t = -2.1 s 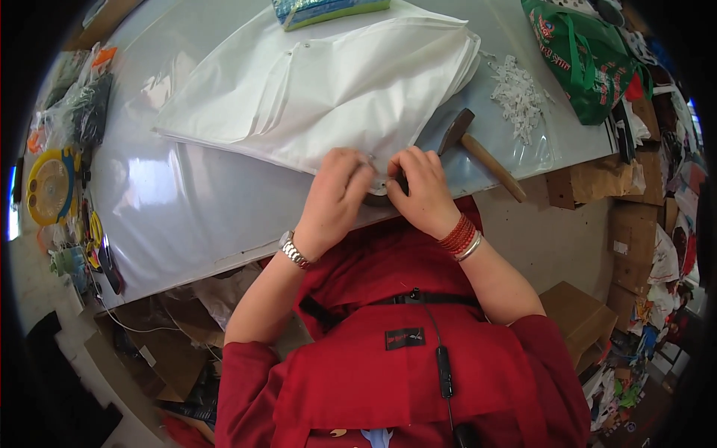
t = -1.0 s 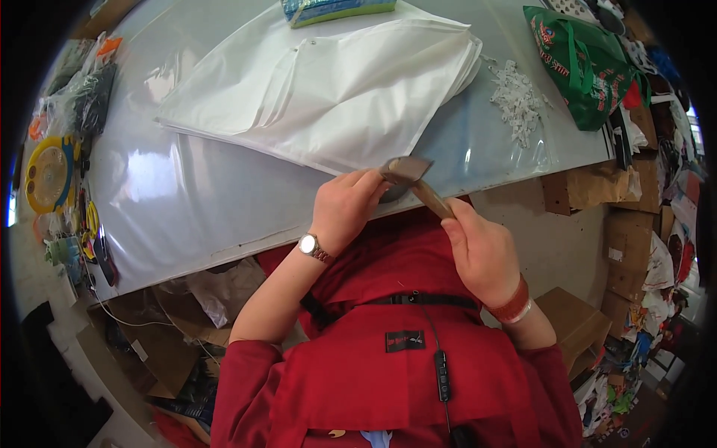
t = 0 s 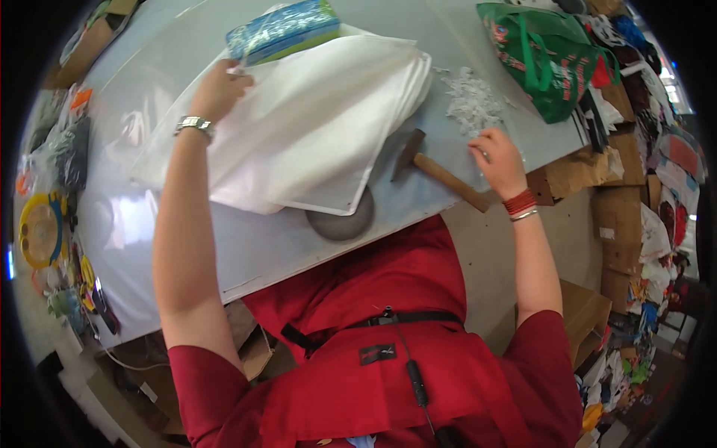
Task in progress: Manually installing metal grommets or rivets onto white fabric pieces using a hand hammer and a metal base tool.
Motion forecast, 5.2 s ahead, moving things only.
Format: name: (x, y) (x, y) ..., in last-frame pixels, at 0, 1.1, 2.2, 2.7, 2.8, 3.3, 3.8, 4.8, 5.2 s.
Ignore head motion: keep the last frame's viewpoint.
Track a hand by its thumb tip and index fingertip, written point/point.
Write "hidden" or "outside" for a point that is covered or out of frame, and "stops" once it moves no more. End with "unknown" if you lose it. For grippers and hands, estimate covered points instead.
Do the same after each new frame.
wooden-handled hammer: (431, 169) (431, 169) (431, 169) (431, 169) (428, 174) (370, 225) (430, 157) (384, 178) (384, 178)
small metal punch: (233, 71) hidden (326, 202) (339, 203) (345, 207) (307, 189) (308, 141) hidden hidden
white fabric piece: (330, 151) (311, 140) (311, 134) (307, 138) (311, 138) (307, 138) (329, 112) hidden hidden
left hand: (244, 74)/(239, 65) (317, 226)/(338, 213) (330, 207)/(332, 194) (338, 214)/(338, 202) (342, 216)/(342, 206) (322, 207)/(322, 198) (313, 143)/(308, 146) (286, 237)/(296, 218) (291, 248)/(310, 236)
right hand: (476, 147)/(475, 139) (361, 228)/(346, 221) (351, 204)/(351, 195) (411, 182)/(417, 166) (438, 190)/(444, 176) (386, 246)/(388, 226) (457, 166)/(461, 156) (336, 246)/(327, 238) (335, 252)/(322, 245)

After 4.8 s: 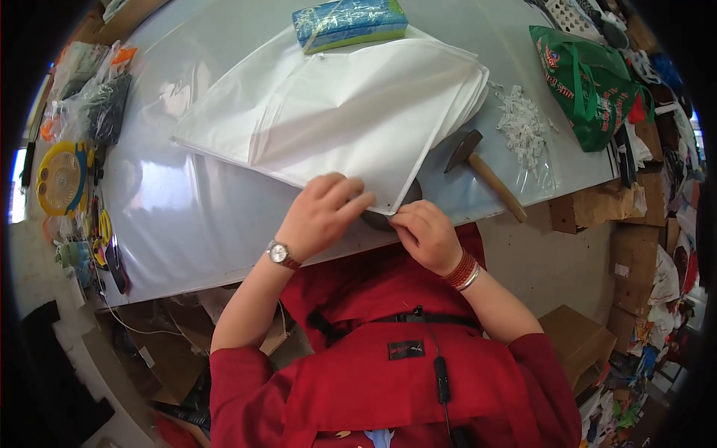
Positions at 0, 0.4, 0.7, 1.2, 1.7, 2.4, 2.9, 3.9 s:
wooden-handled hammer: (479, 166) (479, 166) (479, 166) (479, 166) (479, 166) (486, 157) (425, 209) (477, 163)
small metal punch: hidden hidden hidden hidden (382, 183) (397, 189) (370, 174) (332, 83)
white fabric piece: (364, 125) (358, 128) (359, 124) (366, 109) (367, 113) (366, 117) (368, 126) (367, 75)
left hand: (352, 210)/(367, 191) (351, 222)/(375, 212) (352, 220)/(378, 208) (361, 211)/(387, 196) (381, 188)/(384, 175) (395, 198)/(394, 187) (384, 193)/(376, 188) (362, 107)/(341, 86)
right hand: (398, 225)/(393, 216) (395, 232)/(386, 223) (393, 226)/(385, 216) (399, 190)/(402, 184) (398, 189)/(404, 178) (501, 173)/(511, 162) (443, 243)/(448, 224) (533, 167)/(536, 165)

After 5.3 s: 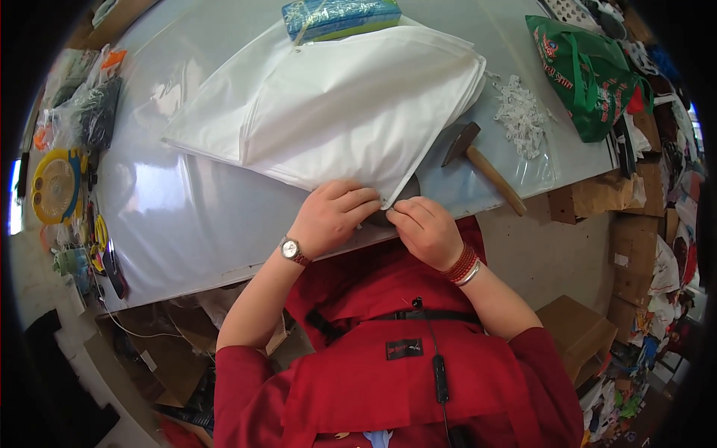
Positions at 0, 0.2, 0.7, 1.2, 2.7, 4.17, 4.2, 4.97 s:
wooden-handled hammer: (478, 159) (478, 159) (478, 159) (478, 159) (418, 218) (480, 168) stops
white fabric piece: (358, 115) (363, 115) (357, 115) (353, 120) (356, 139) hidden hidden hidden
left hand: (355, 215)/(379, 201) (358, 213)/(382, 202) (356, 216)/(380, 204) (355, 220)/(375, 207) (376, 217)/(376, 208) (365, 201)/(385, 190) (366, 204)/(386, 193) (365, 207)/(385, 196)
right hand: (400, 224)/(392, 214) (401, 224)/(395, 213) (393, 195)/(392, 188) (389, 199)/(391, 193) (435, 261)/(441, 244) (417, 221)/(409, 213) (413, 220)/(405, 212) (395, 187)/(398, 181)

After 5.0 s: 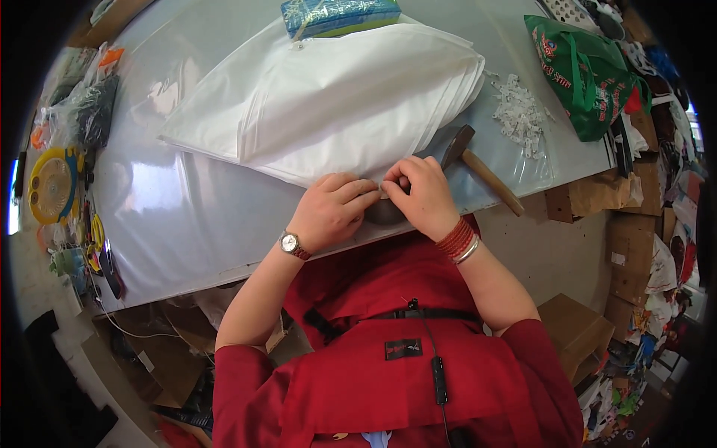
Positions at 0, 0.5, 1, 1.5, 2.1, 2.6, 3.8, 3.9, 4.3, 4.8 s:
wooden-handled hammer: (474, 164) (474, 164) (474, 164) (474, 164) (420, 211) (467, 166) (490, 154) stops
small metal punch: hidden hidden (378, 178) (390, 183) (380, 191) (391, 185) hidden hidden hidden hidden
white fabric piece: (355, 110) (354, 112) (363, 120) (362, 118) (356, 124) (380, 113) hidden hidden hidden hidden
white fabric piece: hidden hidden hidden hidden hidden hidden (379, 96) (365, 109) (367, 113) (376, 106)
left hand: (359, 207)/(379, 195) (356, 211)/(378, 198) (378, 187)/(378, 178) (387, 193)/(389, 181) (382, 200)/(382, 191) (394, 185)/(388, 173) (366, 177)/(378, 161) (365, 199)/(382, 184) (370, 207)/(389, 190) (376, 210)/(404, 195)
right hand: (390, 186)/(393, 180) (389, 191)/(393, 185) (394, 193)/(399, 183) (402, 191)/(405, 178) (445, 244)/(447, 223) (484, 191)/(486, 178) (421, 199)/(420, 189) (411, 215)/(408, 207) (412, 221)/(405, 212) (419, 215)/(411, 203)

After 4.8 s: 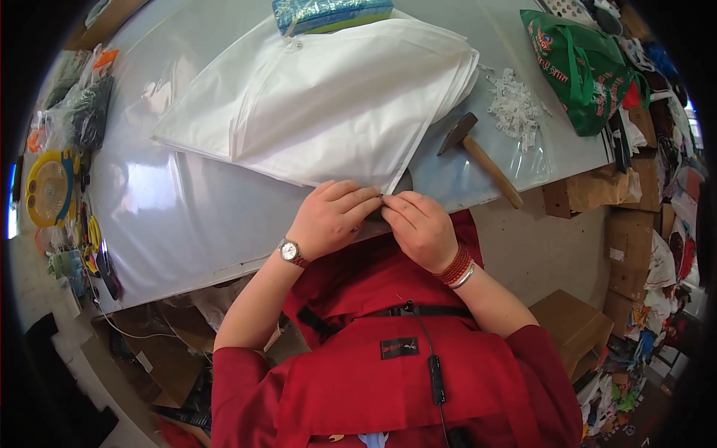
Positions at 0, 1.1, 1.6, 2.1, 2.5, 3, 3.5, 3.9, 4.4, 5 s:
wooden-handled hammer: (475, 151) (475, 151) (475, 151) (404, 223) (431, 198) (467, 168) stops
small metal punch: hidden (369, 197) (374, 204) (366, 214) (344, 172) (277, 40) hidden hidden hidden hidden
white fabric piece: (351, 112) (347, 122) (337, 134) (331, 142) (352, 125) (319, 70) hidden hidden hidden hidden
white fabric piece: hidden hidden hidden hidden hidden (377, 130) (347, 116) (338, 121) stops
small white plastic tab: hidden hidden hidden hidden hidden hidden (520, 147) (383, 216) (369, 204) (362, 193)
left hand: (354, 214)/(379, 200) (366, 202)/(370, 194) (372, 212)/(373, 201) (363, 221)/(361, 211) (357, 187)/(356, 183) (306, 47)/(303, 47) (339, 186)/(357, 167) (335, 207)/(354, 194) (339, 208)/(360, 198) (338, 211)/(358, 198)
right hand: (396, 218)/(386, 208) (384, 200)/(390, 190) (432, 177)/(439, 164) (426, 269)/(433, 246) (440, 223)/(442, 209) (531, 149)/(533, 145) (520, 149)/(522, 144) (398, 222)/(393, 213) (383, 220)/(372, 213) (370, 190)/(373, 184)

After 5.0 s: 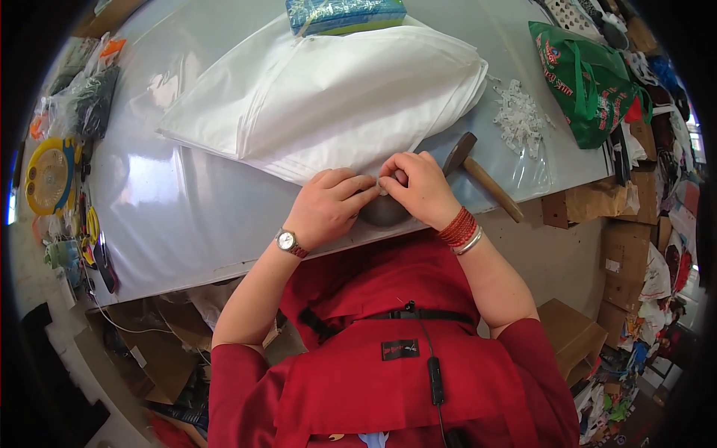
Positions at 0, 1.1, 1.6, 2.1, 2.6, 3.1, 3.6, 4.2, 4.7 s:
wooden-handled hammer: (475, 170) (475, 170) (475, 170) (482, 174) (420, 194) (482, 173) stops
small metal punch: hidden (372, 171) (385, 172) (387, 184) (346, 146) (310, 18) (308, 78) (311, 163) hidden
white fabric piece: (355, 109) (358, 109) (358, 110) (357, 120) (360, 111) (365, 83) (341, 85) (341, 85) hidden
white fabric piece: hidden hidden hidden hidden hidden hidden (361, 136) (371, 145) (373, 128)
small white plastic tab: (380, 185) (390, 179) (393, 176) hidden hidden hidden hidden hidden hidden
small white plastic tab: hidden hidden hidden hidden hidden hidden (496, 156) (393, 202) (406, 212)
left hand: (354, 202)/(376, 190) (381, 181)/(384, 168) (385, 184)/(385, 172) (384, 191)/(385, 183) (360, 160)/(361, 158) (335, 34)/(330, 35) (344, 171)/(342, 156) (340, 166)/(325, 163) (374, 196)/(370, 166)
right hand: (387, 182)/(390, 177) (390, 183)/(395, 168) (396, 183)/(401, 166) (484, 222)/(490, 209) (439, 221)/(442, 205) (523, 153)/(525, 145) (495, 165)/(495, 157) (407, 214)/(405, 210) (412, 216)/(411, 210)

